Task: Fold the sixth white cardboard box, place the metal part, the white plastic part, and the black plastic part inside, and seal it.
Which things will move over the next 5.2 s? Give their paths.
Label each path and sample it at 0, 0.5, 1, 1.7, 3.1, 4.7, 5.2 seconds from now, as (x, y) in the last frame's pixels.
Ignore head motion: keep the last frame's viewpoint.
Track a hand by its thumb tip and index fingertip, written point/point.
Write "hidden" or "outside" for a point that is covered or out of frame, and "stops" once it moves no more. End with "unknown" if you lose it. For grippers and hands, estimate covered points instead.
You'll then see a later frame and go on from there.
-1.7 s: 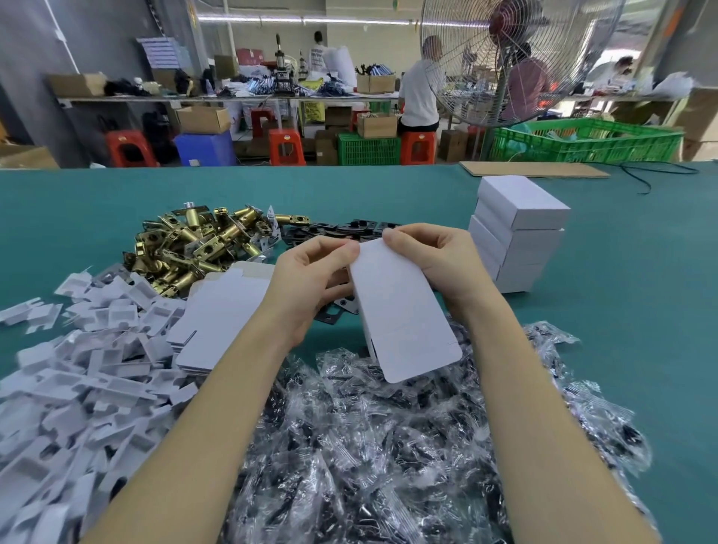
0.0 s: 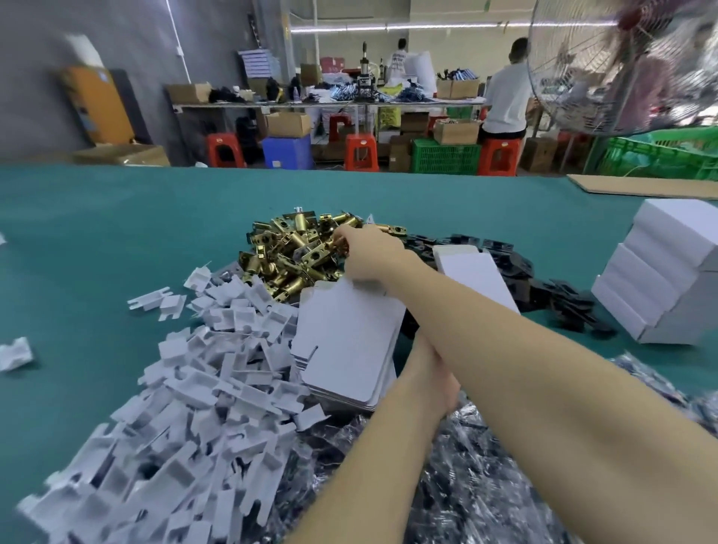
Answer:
white cardboard box: hidden hidden (482, 294) (510, 302) (487, 308) hidden hidden
brass door latch: hidden (345, 224) (469, 184) (569, 220) hidden hidden hidden
right hand: (353, 264)/(334, 236) (349, 235)/(346, 224) (462, 187)/(460, 195) (558, 203)/(599, 186) (485, 260)/(477, 270) (314, 321)/(309, 322) (271, 347)/(261, 343)

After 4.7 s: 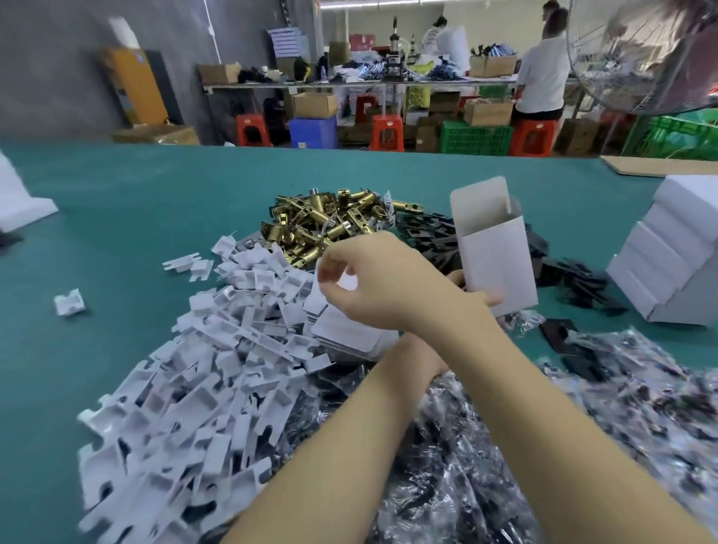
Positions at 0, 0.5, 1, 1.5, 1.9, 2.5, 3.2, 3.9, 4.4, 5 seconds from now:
white cardboard box: hidden hidden (492, 293) (489, 259) (490, 259) (503, 271) (492, 257) (489, 255) (489, 253) (547, 282)
white plastic part: hidden hidden (408, 199) (540, 201) (520, 206) hidden hidden hidden hidden hidden
black plastic plate: (559, 333) (559, 333) (559, 333) (559, 333) (559, 333) (559, 333) (559, 333) (575, 240) (570, 214) (572, 205)
right hand: (324, 279)/(319, 281) (286, 304)/(277, 299) (406, 190)/(399, 179) (562, 190)/(551, 182) (548, 202)/(518, 201) (555, 242)/(520, 241) (568, 291)/(573, 290) (568, 230)/(568, 228) (563, 210)/(568, 191) (578, 184)/(563, 179)

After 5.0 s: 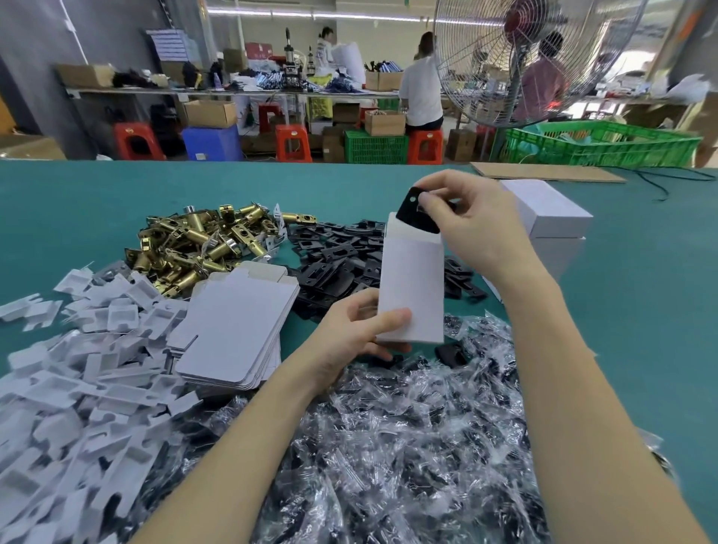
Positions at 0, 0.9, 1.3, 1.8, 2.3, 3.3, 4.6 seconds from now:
white cardboard box: (412, 283) (417, 286) (415, 290) (375, 267) (378, 271) (374, 281) (377, 286)
brass door latch: hidden hidden hidden (360, 261) (370, 277) hidden hidden
small clear bag of parts: (458, 328) (458, 328) (458, 328) (458, 328) (432, 269) hidden hidden
left hand: (407, 312)/(406, 295) (409, 319)/(409, 299) (405, 326)/(404, 299) (385, 315)/(372, 281) (383, 316)/(369, 281) (382, 309)/(367, 284) (342, 242)/(390, 261)
right hand: (422, 193)/(410, 189) (408, 219)/(413, 253) (399, 232)/(457, 262) (429, 303)/(432, 301) (443, 253)/(439, 258) (403, 240)/(381, 251) (391, 255)/(387, 273)

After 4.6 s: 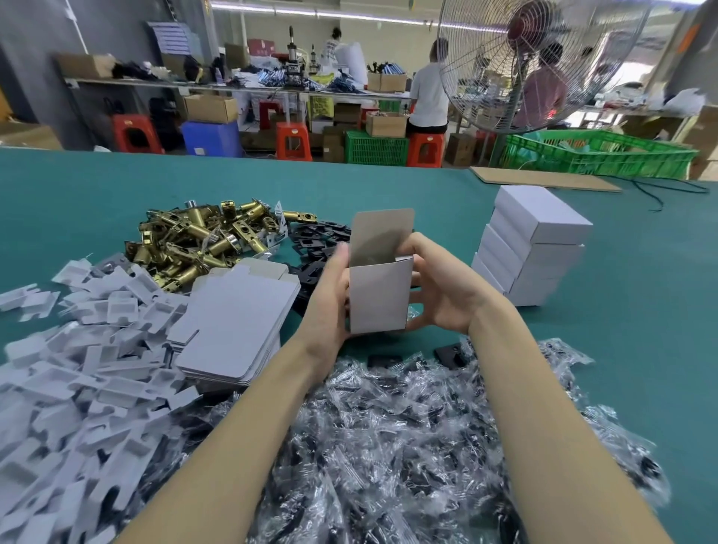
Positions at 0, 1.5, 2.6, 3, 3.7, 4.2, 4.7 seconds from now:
white cardboard box: (379, 286) (386, 300) (388, 296) (399, 288) (470, 264) (483, 265) (481, 267)
left hand: (346, 242)/(392, 262) (398, 284)/(400, 283) (395, 301)/(380, 289) (389, 288)/(371, 274) (464, 262)/(439, 264) (476, 273)/(457, 264) (462, 296)/(447, 267)
right hand: (393, 256)/(389, 274) (389, 248)/(375, 239) (398, 255)/(382, 248) (429, 244)/(416, 261) (496, 307)/(493, 316) (512, 303)/(503, 298) (490, 291)/(496, 301)

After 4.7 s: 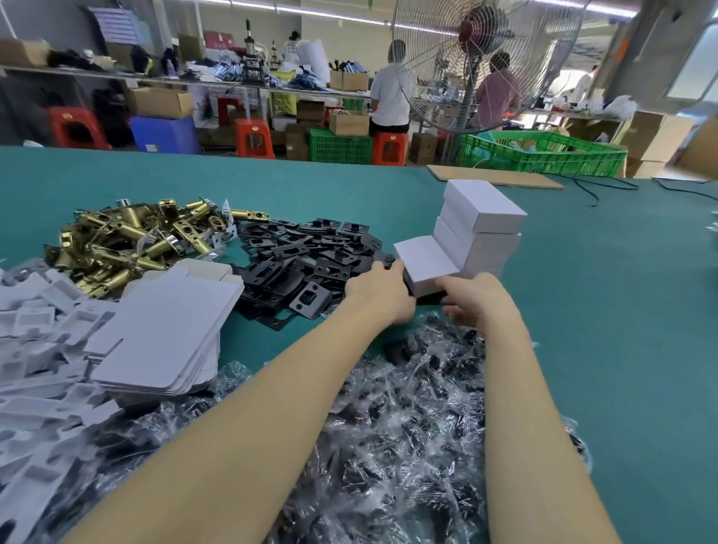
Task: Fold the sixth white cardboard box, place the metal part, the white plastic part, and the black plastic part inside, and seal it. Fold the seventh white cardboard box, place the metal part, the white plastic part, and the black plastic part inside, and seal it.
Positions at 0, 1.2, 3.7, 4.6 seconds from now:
white cardboard box: (426, 262) (414, 261) (377, 288) (377, 288)
white cardboard box: (166, 329) (166, 329) (272, 219) (323, 230)
left hand: (411, 291)/(397, 263) (391, 289)/(359, 261) (333, 281)/(333, 282) (382, 274)/(315, 220)
right hand: (437, 286)/(444, 295) (415, 290)/(401, 265) (320, 220)/(287, 208) (336, 255)/(311, 242)

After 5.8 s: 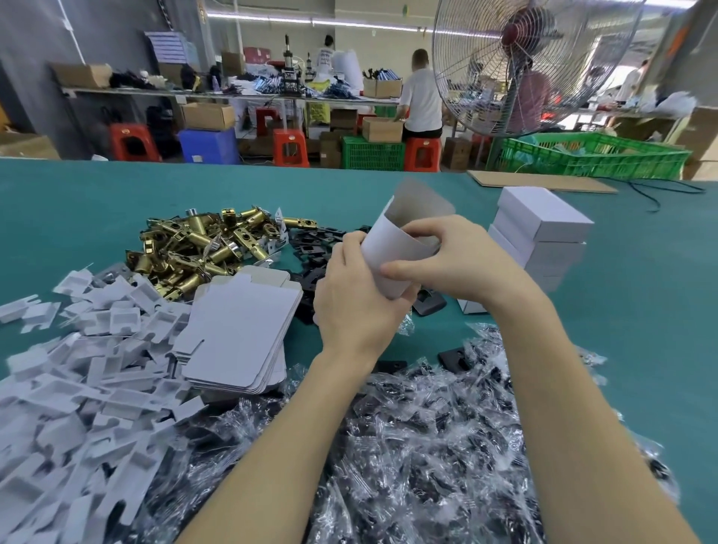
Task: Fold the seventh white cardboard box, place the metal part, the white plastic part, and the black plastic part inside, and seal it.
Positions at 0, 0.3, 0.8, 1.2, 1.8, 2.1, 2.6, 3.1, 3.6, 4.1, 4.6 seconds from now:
white cardboard box: (398, 241) (401, 241) (409, 274) (404, 256) (402, 257) (400, 267) (396, 272) (398, 271) (412, 283) (448, 280) (452, 279)
left hand: (418, 279)/(371, 243) (436, 280)/(391, 257) (397, 260)/(406, 255) (384, 257)/(380, 243) (379, 254)/(380, 241) (375, 242)/(363, 222) (380, 246)/(370, 209) (367, 222)/(356, 187) (384, 208)/(372, 222) (383, 229)/(394, 215) (388, 232)/(400, 220)
right hand: (385, 265)/(389, 244) (386, 256)/(404, 218) (408, 249)/(433, 196) (418, 253)/(427, 223) (418, 238)/(432, 197) (414, 246)/(421, 206) (417, 252)/(423, 231) (417, 245)/(420, 225) (426, 235)/(422, 211) (434, 225)/(427, 205) (434, 222)/(434, 210)

